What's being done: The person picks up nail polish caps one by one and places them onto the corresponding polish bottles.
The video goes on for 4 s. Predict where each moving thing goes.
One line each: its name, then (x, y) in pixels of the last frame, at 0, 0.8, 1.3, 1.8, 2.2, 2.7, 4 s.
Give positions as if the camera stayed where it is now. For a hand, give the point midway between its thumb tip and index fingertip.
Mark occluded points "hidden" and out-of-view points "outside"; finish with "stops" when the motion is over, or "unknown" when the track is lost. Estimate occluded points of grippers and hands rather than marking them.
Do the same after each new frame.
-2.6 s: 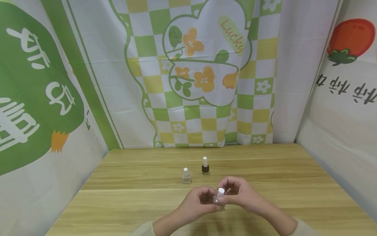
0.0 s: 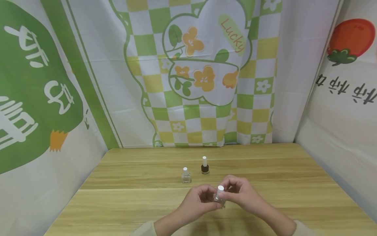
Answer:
clear nail polish bottle with white cap: (219, 195) (220, 190) (221, 181) (221, 178) (219, 176) (219, 177) (219, 180)
left hand: (215, 199) (215, 192) (215, 183) (215, 180) (214, 177) (214, 178) (213, 181)
right hand: (214, 191) (214, 185) (215, 177) (215, 174) (213, 172) (213, 172) (212, 175)

